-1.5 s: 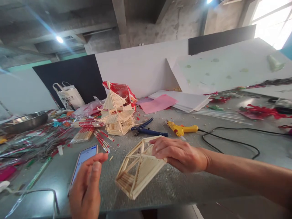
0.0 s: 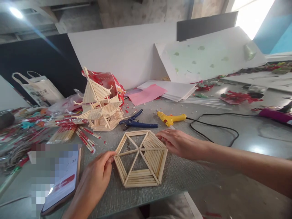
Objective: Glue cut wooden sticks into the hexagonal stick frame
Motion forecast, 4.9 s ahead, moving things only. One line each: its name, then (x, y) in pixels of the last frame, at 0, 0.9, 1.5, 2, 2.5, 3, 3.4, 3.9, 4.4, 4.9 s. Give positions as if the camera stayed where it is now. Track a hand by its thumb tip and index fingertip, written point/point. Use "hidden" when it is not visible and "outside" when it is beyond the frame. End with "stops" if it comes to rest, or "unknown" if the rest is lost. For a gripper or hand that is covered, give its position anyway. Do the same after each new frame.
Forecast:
hexagonal wooden stick frame: (141, 157) (135, 161) (135, 160) (135, 160) (137, 165) stops
left hand: (111, 159)/(116, 156) (159, 205)/(148, 172) (153, 199)/(147, 173) (155, 198)/(148, 173) (88, 162)/(86, 145) (95, 114)/(95, 115) (106, 121)/(108, 119) (106, 119)/(108, 117) (133, 131)/(134, 129) (146, 168)/(144, 172)
right hand: (165, 142)/(158, 142) (154, 142)/(147, 140) (155, 140)/(154, 139) (155, 141)/(153, 140) (155, 133)/(152, 135) (159, 121)/(165, 127) (146, 119)/(147, 122) (129, 111)/(129, 110) (138, 129)/(138, 132) (155, 114)/(154, 115)

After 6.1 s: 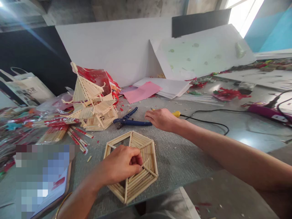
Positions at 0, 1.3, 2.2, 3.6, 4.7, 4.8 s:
blue-handled cutters: (128, 121) (128, 121) hidden (152, 87) (142, 101) (140, 106)
short wooden stick: (144, 163) (142, 152) (130, 133) (143, 166) (115, 120) (111, 117)
left hand: (139, 168)/(141, 169) (137, 160)/(140, 161) (132, 139)/(132, 139) (137, 170)/(140, 172) (117, 124)/(116, 124) (113, 122)/(113, 121)
right hand: (147, 118)/(149, 120) (152, 112)/(152, 112) unknown

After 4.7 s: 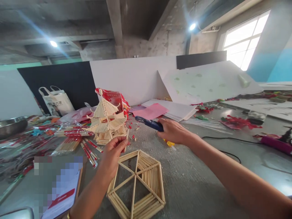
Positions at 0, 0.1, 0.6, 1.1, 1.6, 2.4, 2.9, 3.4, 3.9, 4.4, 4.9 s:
blue-handled cutters: (151, 123) (148, 128) (142, 139) (140, 140) (139, 141) (124, 143) (127, 142) (137, 136) (141, 137) (144, 136) (144, 136)
short wooden stick: (127, 137) (124, 134) (127, 134) (127, 135) (127, 136) hidden hidden (134, 154) hidden hidden hidden
left hand: (129, 142)/(128, 141) (126, 139)/(125, 138) (127, 140)/(123, 138) (126, 140)/(121, 138) (126, 140)/(121, 137) (119, 141)/(115, 137) (122, 144)/(117, 138) (133, 157)/(131, 156) (145, 185)/(145, 189) (142, 188)/(143, 195) (144, 186)/(144, 193)
right hand: (159, 132)/(159, 128) (158, 135)/(159, 132) (153, 146)/(152, 144) (150, 148)/(151, 147) (147, 146)/(150, 146) (132, 148)/(141, 147) (134, 148)/(140, 141) (134, 141)/(142, 134) stops

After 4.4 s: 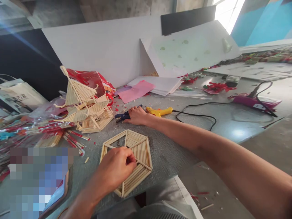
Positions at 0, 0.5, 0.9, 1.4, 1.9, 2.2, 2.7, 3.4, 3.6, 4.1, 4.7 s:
short wooden stick: hidden hidden (129, 150) (127, 155) (133, 158) hidden hidden hidden hidden (127, 132) (124, 130)
left hand: (131, 162)/(134, 167) (133, 160)/(134, 165) (128, 156)/(127, 161) (125, 157)/(124, 163) (131, 159)/(131, 165) (132, 162)/(133, 167) (132, 163)/(134, 170) (130, 164)/(133, 169) (130, 165)/(133, 169) (129, 142)/(128, 144) (124, 132)/(124, 132)
right hand: (123, 122)/(130, 113) (123, 122)/(130, 113) (123, 121)/(130, 113) (122, 119)/(129, 114) (121, 118)/(127, 115) (122, 118)/(128, 115) (123, 119)/(127, 115) (123, 118)/(127, 116) (122, 115)/(128, 112) (148, 104)/(148, 101) (160, 112)/(157, 108)

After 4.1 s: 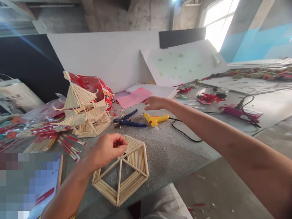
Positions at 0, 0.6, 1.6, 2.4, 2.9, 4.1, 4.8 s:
yellow hot glue gun: (154, 119) (151, 114) (147, 136) (145, 131) (142, 144) stops
short wooden stick: (125, 138) (122, 136) (122, 138) (116, 128) stops
left hand: (126, 148)/(125, 150) (122, 138)/(122, 137) (121, 135)/(121, 135) (117, 131)/(114, 131) (112, 128)/(110, 129) (113, 129)/(112, 131) (115, 129)/(114, 131)
right hand: (146, 111)/(146, 108) (157, 119)/(154, 115) (147, 136)/(151, 136) (146, 133)/(149, 132) (145, 137)/(146, 139) stops

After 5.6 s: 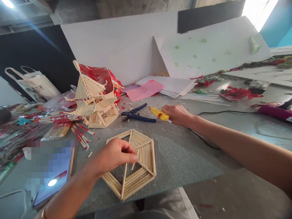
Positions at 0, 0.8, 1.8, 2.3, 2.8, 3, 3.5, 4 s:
left hand: (138, 159)/(136, 160) (134, 168)/(131, 170) (134, 173)/(133, 174) stops

